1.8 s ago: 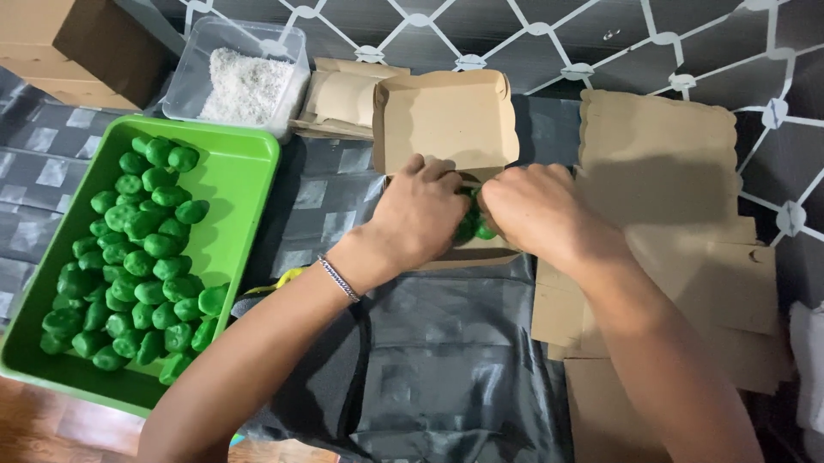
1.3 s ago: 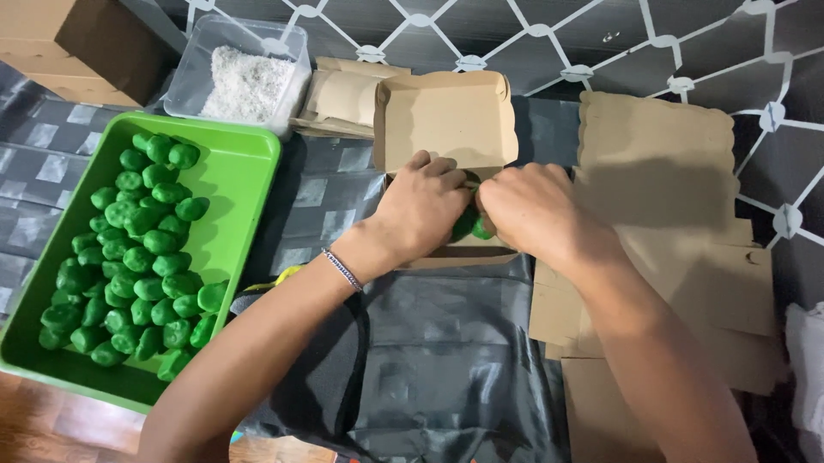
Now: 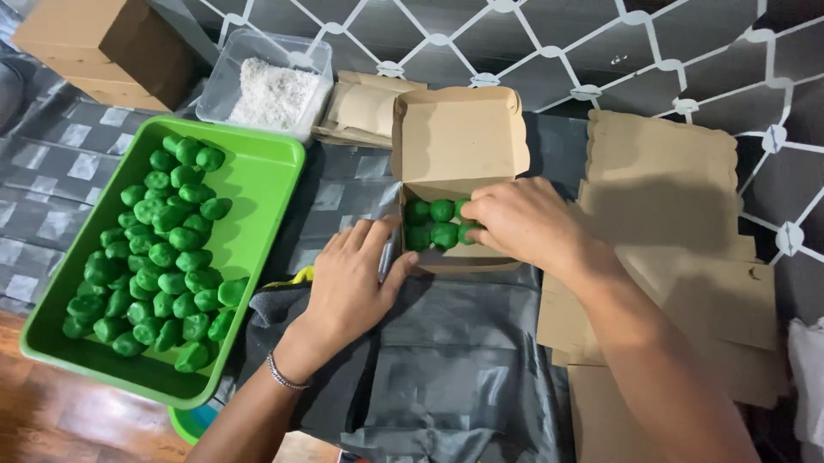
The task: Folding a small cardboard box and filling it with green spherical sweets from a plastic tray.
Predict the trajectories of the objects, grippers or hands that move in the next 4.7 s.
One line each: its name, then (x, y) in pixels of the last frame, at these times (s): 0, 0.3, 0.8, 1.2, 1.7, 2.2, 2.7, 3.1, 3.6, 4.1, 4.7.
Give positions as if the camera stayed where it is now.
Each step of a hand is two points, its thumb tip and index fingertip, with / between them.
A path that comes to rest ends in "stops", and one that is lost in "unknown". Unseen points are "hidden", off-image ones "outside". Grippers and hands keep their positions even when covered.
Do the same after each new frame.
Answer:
left hand: (412, 256)/(396, 221) (411, 251)/(402, 218) (421, 264)/(404, 215) (403, 262)/(402, 259) (397, 255)/(401, 219) (404, 250)/(379, 213) (400, 250)/(379, 209) (399, 251)/(381, 210) (402, 251)/(372, 201) stops
right hand: (473, 231)/(479, 224) (469, 222)/(479, 229) (476, 209)/(481, 219) (473, 211)/(485, 219) (446, 199)/(450, 200) (293, 94)/(285, 105) (288, 94)/(292, 105) (285, 105)/(275, 106) (294, 110)/(294, 105) (416, 227)/(406, 230) (425, 242)/(425, 257)

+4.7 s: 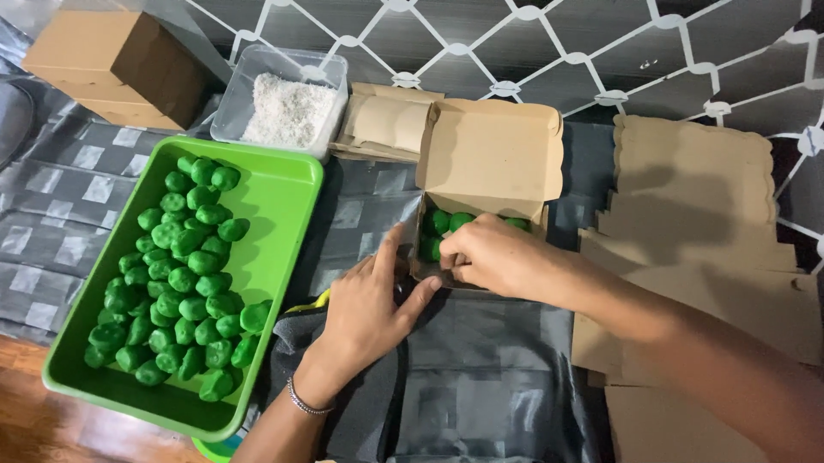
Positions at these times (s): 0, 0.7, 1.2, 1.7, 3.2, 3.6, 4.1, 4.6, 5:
left hand: (436, 283)/(401, 228) (436, 280)/(402, 223) (440, 277)/(417, 225) (441, 276)/(426, 233) (429, 280)/(408, 232) stops
right hand: (454, 264)/(454, 279) (472, 264)/(473, 280) (459, 264)/(448, 275) (462, 275)/(457, 283) (299, 144)/(289, 136) (302, 139)/(299, 140) (295, 122)/(303, 132) (291, 113)/(285, 125) (287, 114)/(288, 126)

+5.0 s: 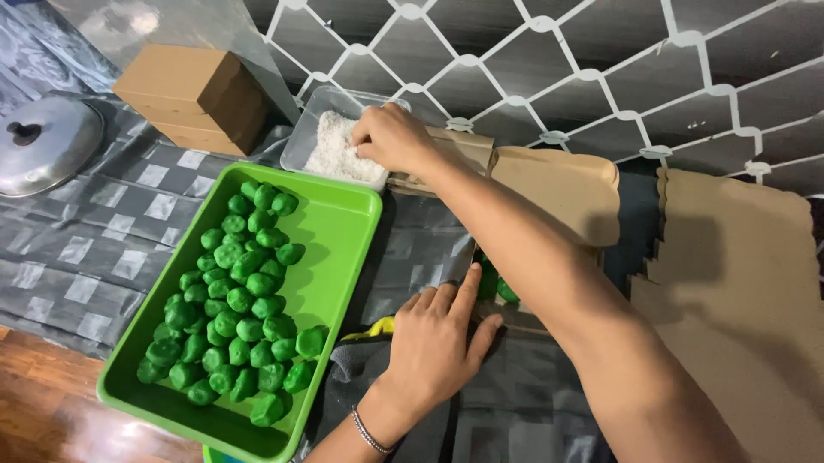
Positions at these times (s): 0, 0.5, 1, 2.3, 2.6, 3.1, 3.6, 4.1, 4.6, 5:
right hand: (357, 148)/(357, 159) (437, 161)/(429, 158) (535, 316)/(538, 322) (538, 319)/(550, 318) (569, 313)/(587, 320) (558, 324)/(560, 323) (370, 150)/(368, 149) (381, 152)/(381, 161) (364, 157)/(359, 164) (365, 160)/(358, 152)

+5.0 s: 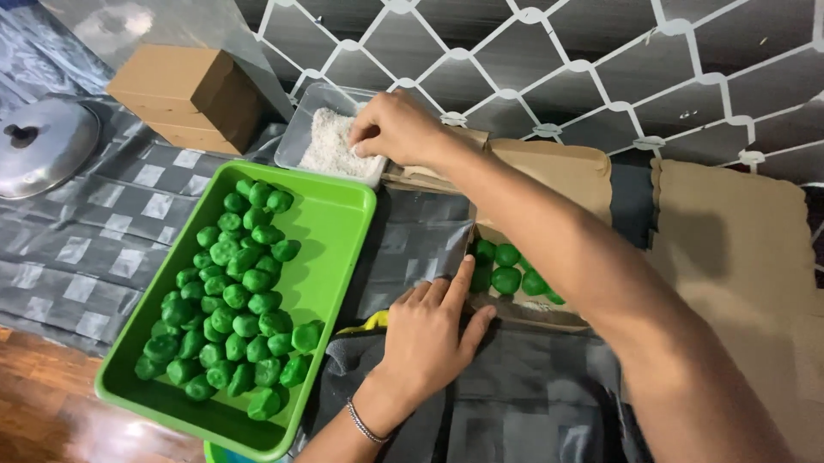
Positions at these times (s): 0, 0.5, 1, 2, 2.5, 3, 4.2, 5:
dark grey cloth with yellow trim: (380, 396) (380, 396) (380, 396) (380, 396) (380, 396) (380, 396) (366, 413) (376, 414)
left hand: (490, 308)/(469, 257) (490, 312)/(471, 257) (490, 309)/(474, 256) (492, 310)/(475, 257) (492, 309)/(476, 257) (491, 311)/(474, 257) (393, 348)/(383, 351) (392, 344)/(390, 346)
right hand: (355, 155)/(348, 146) (499, 262)/(492, 259) (558, 314)/(566, 323) (504, 309)/(516, 314) (506, 303)/(517, 316) (524, 303)/(542, 309) (395, 457)/(386, 382) (485, 353)/(419, 367)

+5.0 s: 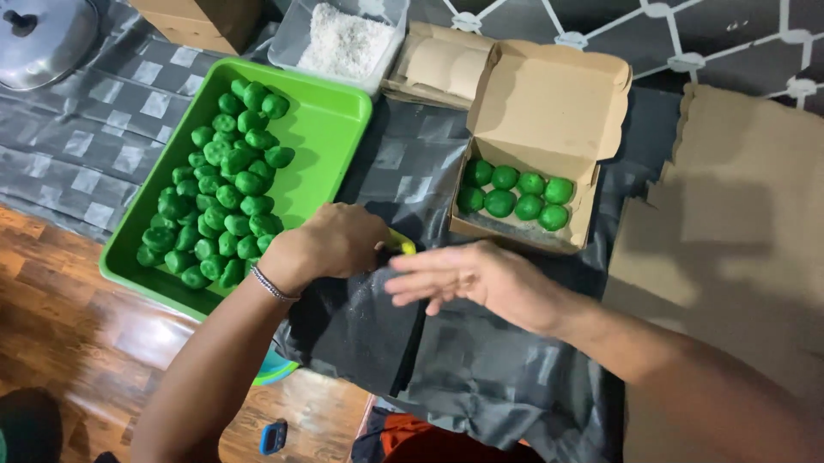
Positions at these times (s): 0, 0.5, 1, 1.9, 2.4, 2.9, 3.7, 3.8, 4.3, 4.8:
left hand: (377, 252)/(376, 256) (368, 252)/(374, 256) (363, 253)/(368, 259) (371, 254)/(363, 251) (378, 249)/(363, 252) (384, 249)/(367, 246) (367, 253)/(358, 248) (380, 247)/(354, 251) (385, 259)/(363, 250) (482, 109)/(452, 86)
right hand: (453, 250)/(392, 264) (378, 387)/(371, 341) (403, 391)/(385, 357) (327, 457)/(347, 457) (330, 366)/(326, 300) outside outside (332, 402)/(317, 386) (419, 425)/(404, 416) (668, 180)/(660, 151)

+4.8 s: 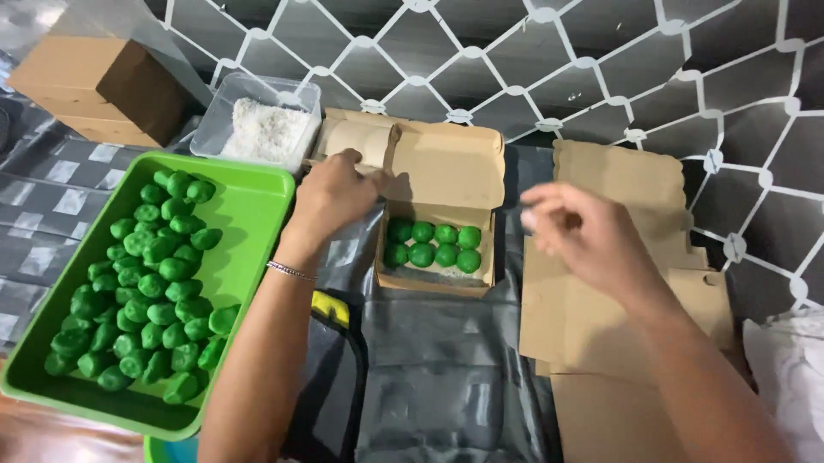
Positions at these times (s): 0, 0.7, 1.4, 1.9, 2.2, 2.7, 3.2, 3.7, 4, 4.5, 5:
small brown cardboard box with hinged lid: (440, 212) (439, 212) (431, 211) (433, 216) (430, 233) (425, 232) (424, 233) (428, 232) (429, 232) stops
left hand: (387, 178)/(362, 160) (390, 210)/(380, 205) (382, 188)/(376, 191) (368, 197)/(369, 186) (359, 208)/(381, 195) (372, 273)/(381, 211) (375, 269)/(380, 225) (378, 271)/(383, 235) (381, 270)/(386, 236) (399, 264)/(402, 228) (397, 267)/(402, 228)
right hand: (535, 220)/(526, 197) (486, 218)/(492, 214) (475, 210)/(488, 186) (489, 199)/(483, 181) (494, 223)/(478, 197) (444, 271)/(429, 238) (439, 262)/(423, 247) (439, 261)/(428, 249) (449, 264)/(435, 251) (494, 277)/(470, 208) (485, 264)/(465, 209)

